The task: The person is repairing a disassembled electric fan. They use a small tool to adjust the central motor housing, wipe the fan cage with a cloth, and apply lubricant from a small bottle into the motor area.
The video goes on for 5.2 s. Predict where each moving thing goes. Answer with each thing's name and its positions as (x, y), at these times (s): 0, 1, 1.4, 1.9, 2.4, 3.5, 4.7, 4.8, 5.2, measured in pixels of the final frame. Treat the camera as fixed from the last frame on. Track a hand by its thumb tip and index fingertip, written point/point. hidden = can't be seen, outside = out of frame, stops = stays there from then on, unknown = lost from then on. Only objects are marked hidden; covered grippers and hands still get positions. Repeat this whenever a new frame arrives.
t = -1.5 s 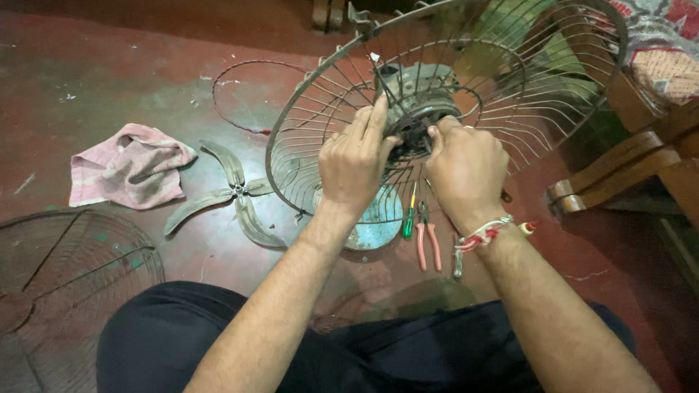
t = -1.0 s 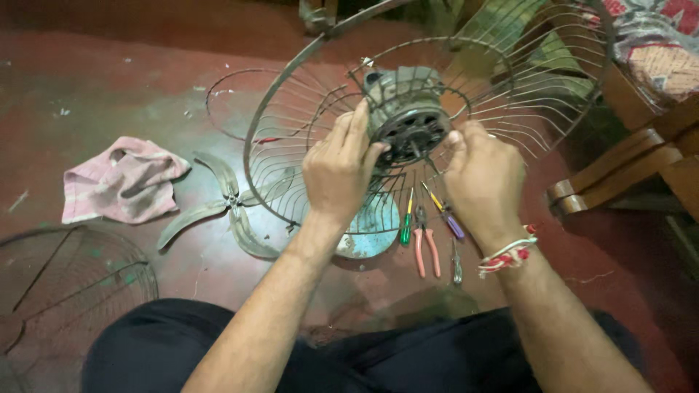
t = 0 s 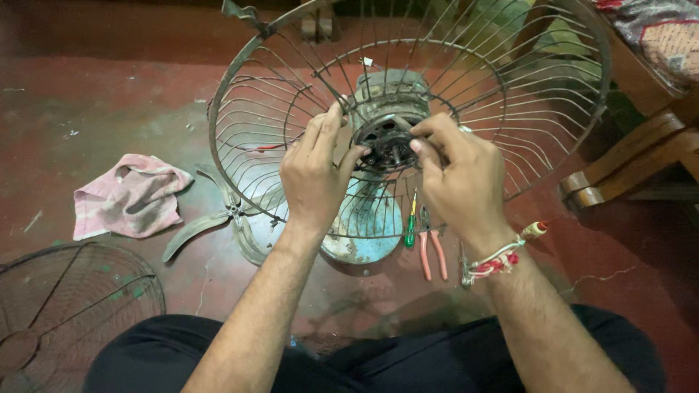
table fan with wire cage and blue base: (390, 131) (387, 128) (389, 128) (391, 127) (391, 132) (417, 129) (407, 129) stops
thin flat metal blade tool: (405, 126) (404, 124) (432, 127) (442, 141) (426, 161) (419, 201) (416, 182) (412, 184) (384, 179)
left hand: (366, 152)/(339, 102) (365, 155)/(339, 108) (366, 154)/(337, 107) (365, 152)/(337, 106) (366, 154)/(338, 105) (332, 171)/(324, 151) (360, 184)/(357, 152) stops
right hand: (417, 142)/(422, 133) (418, 136)/(424, 131) (438, 138)/(442, 135) (444, 145)/(449, 142) (436, 171)/(441, 169) (428, 211)/(423, 200) (414, 193)/(418, 185) (409, 191)/(412, 184) (387, 196)/(388, 188)

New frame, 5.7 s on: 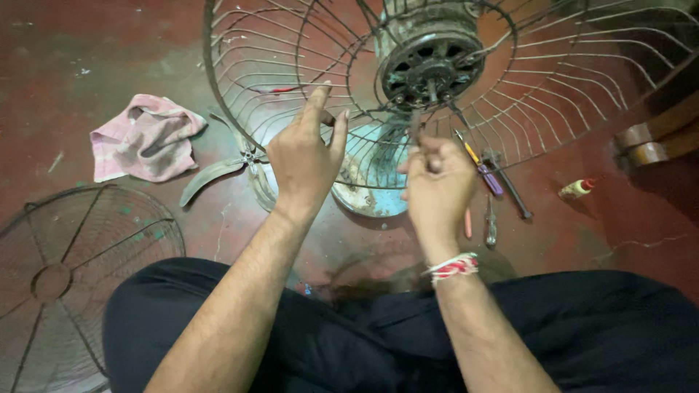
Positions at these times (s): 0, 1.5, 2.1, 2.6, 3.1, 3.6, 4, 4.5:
thin flat metal blade tool: (415, 131) (417, 138) (411, 148) (415, 140) (385, 143) (412, 136) (398, 134) (403, 136)
left hand: (344, 115)/(328, 84) (339, 104)/(334, 94) (339, 104)/(334, 94) (339, 105)/(332, 96) (341, 104)/(333, 95) (338, 107)/(330, 99) stops
right hand: (413, 147)/(417, 137) (423, 138)/(425, 126) (414, 138)/(411, 129) (419, 142)/(415, 132) (387, 153)/(388, 136) (404, 150)/(412, 135) (392, 151)/(402, 135) (396, 154)/(401, 142)

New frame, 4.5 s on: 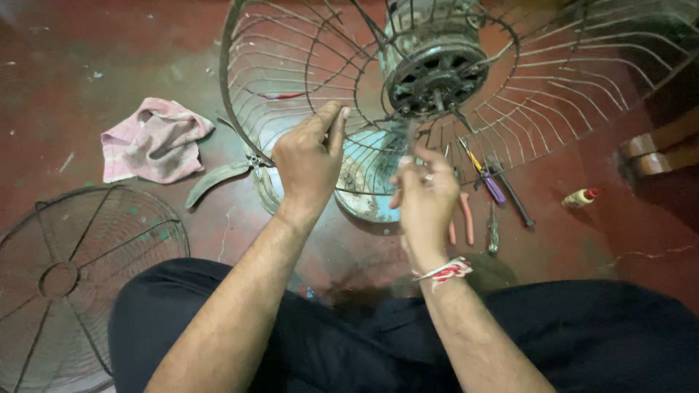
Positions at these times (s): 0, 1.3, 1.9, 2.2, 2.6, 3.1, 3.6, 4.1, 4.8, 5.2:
thin flat metal blade tool: (411, 142) (441, 128) (401, 144) (442, 151) (468, 125) (436, 149) (407, 148) (432, 149) (395, 131) (392, 127)
left hand: (344, 113)/(337, 105) (343, 115)/(338, 106) (341, 115)/(337, 105) (343, 119)/(339, 106) (343, 125)/(329, 91) (347, 127)/(337, 95) (345, 128)/(337, 94) (348, 129)/(339, 94) (340, 128)/(336, 96) (336, 129)/(335, 97)
right hand: (404, 160)/(408, 148) (454, 134)/(452, 129) (418, 161)/(411, 149) (460, 172)/(450, 151) (483, 140)/(479, 123) (443, 166)/(442, 152) (415, 173)/(408, 162) (435, 162)/(430, 148) (411, 154)/(403, 131) (411, 160)/(398, 135)

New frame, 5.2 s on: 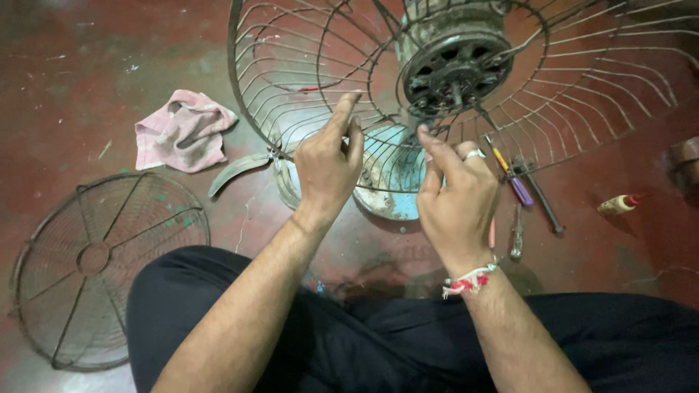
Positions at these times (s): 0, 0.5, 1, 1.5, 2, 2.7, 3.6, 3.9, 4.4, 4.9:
thin flat metal blade tool: (413, 124) (413, 126) (413, 129) (420, 135) (418, 144) (412, 142) (419, 141) (417, 136) (411, 147) (403, 134)
right hand: (432, 159)/(419, 132) (434, 161)/(424, 133) (436, 163)/(421, 138) (428, 163)/(428, 137) (411, 173)/(418, 154) (411, 165)/(415, 143) (417, 166)/(422, 148) (415, 157)/(420, 142) (410, 167)/(415, 147) (400, 146)/(407, 136)

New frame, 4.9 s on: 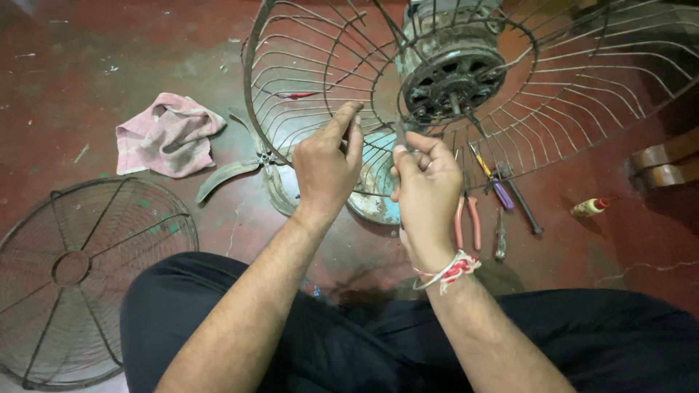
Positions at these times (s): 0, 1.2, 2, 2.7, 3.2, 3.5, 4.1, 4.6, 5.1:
thin flat metal blade tool: (401, 139) (405, 136) (407, 141) (394, 168) (419, 167) (451, 145) (450, 147) (439, 143) (439, 145)
left hand: (357, 123)/(358, 104) (358, 123)/(362, 103) (357, 119)/(357, 107) (352, 115)/(353, 95) (366, 126)/(358, 128) (375, 130)/(368, 126) (371, 133)/(367, 126) (376, 129)/(368, 126) (370, 128)/(363, 131)
right hand: (398, 150)/(405, 141) (408, 151)/(412, 131) (408, 160)/(412, 148) (394, 188)/(400, 163) (418, 180)/(426, 162) (450, 164)/(450, 164) (448, 161)/(448, 160) (431, 172)/(432, 160) (421, 168)/(425, 156)

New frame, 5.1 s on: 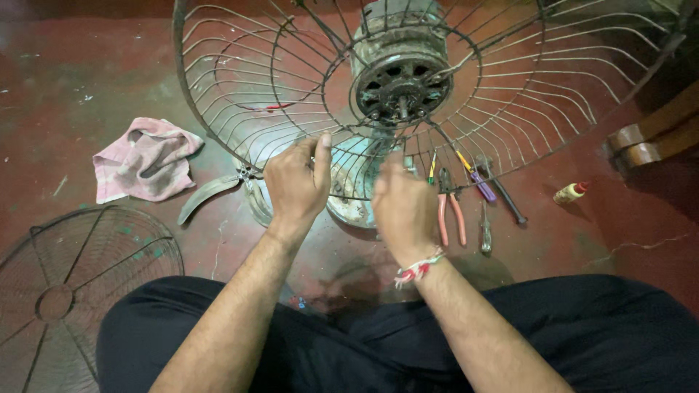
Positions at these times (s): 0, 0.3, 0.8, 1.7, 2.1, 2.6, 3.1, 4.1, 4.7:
thin flat metal blade tool: (398, 150) (374, 149) (368, 151) (405, 154) (395, 158) (392, 159) (394, 163) (379, 154) (390, 159)
right hand: (382, 173)/(385, 161) (377, 168)/(379, 162) (374, 167)/(375, 162) (402, 164)/(402, 164) (394, 169)/(393, 163) (390, 170)/(392, 165) (388, 171)/(389, 166) (384, 172)/(384, 160) (392, 167)/(398, 170)

